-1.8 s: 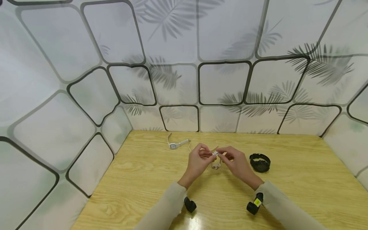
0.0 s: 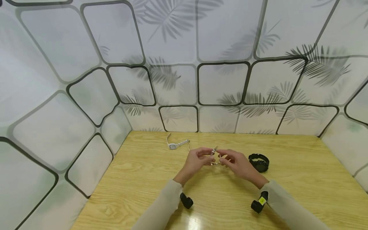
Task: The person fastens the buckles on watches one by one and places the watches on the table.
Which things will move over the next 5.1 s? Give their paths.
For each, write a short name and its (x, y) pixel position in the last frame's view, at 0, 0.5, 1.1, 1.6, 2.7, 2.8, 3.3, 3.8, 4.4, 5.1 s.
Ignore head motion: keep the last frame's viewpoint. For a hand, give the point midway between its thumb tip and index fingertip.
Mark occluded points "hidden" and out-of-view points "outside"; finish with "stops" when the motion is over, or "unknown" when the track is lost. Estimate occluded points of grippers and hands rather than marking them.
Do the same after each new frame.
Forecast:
silver round-faced watch: (215, 158) (216, 158) (219, 160) (222, 162) (224, 164) stops
left hand: (214, 154) (214, 158) (217, 160) (220, 160) (222, 162) (222, 162) (222, 161) (209, 155) (197, 151) (192, 147)
right hand: (218, 155) (217, 156) (219, 159) (222, 160) (223, 163) (223, 162) (223, 160) (218, 152) (212, 150) (203, 151)

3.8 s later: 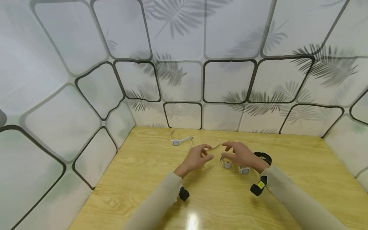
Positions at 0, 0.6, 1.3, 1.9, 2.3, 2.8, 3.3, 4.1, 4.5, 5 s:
left hand: (213, 152) (201, 148) (196, 144) (196, 149) (198, 153) (198, 153) (200, 150) (202, 147) stops
right hand: (221, 149) (216, 147) (207, 148) (207, 153) (207, 153) (208, 153) (210, 151) (212, 149) (212, 148) (211, 146)

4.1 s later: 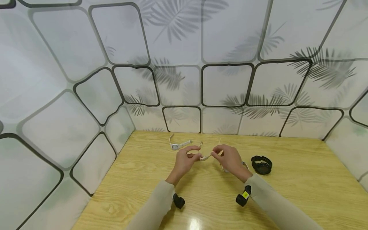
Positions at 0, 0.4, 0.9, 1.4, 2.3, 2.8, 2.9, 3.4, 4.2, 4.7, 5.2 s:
right hand: (212, 153) (211, 152) (210, 149) (213, 145) (208, 146) (210, 145) (211, 146) (212, 148) (210, 151) (208, 153) (208, 153)

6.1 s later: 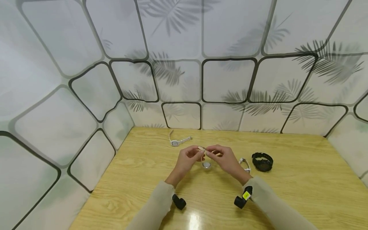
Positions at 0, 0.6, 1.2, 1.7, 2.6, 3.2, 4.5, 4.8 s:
cream-strap watch: (206, 163) (206, 162) (208, 162) (207, 161) (203, 156) (206, 157) (208, 161) (208, 161)
right hand: (205, 151) (207, 154) (206, 154) (205, 154) (207, 143) (207, 143) (212, 143) (212, 144)

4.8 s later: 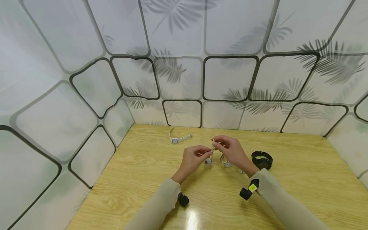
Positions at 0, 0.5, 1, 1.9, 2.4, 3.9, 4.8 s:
right hand: (212, 142) (212, 143) (211, 143) (214, 145) (213, 147) (212, 151) (211, 154)

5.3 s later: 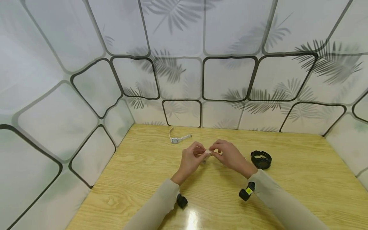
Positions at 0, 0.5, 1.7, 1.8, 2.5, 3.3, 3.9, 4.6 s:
left hand: (207, 151) (204, 148) (204, 148) (204, 148) (202, 145) (202, 144) (203, 145) (205, 147)

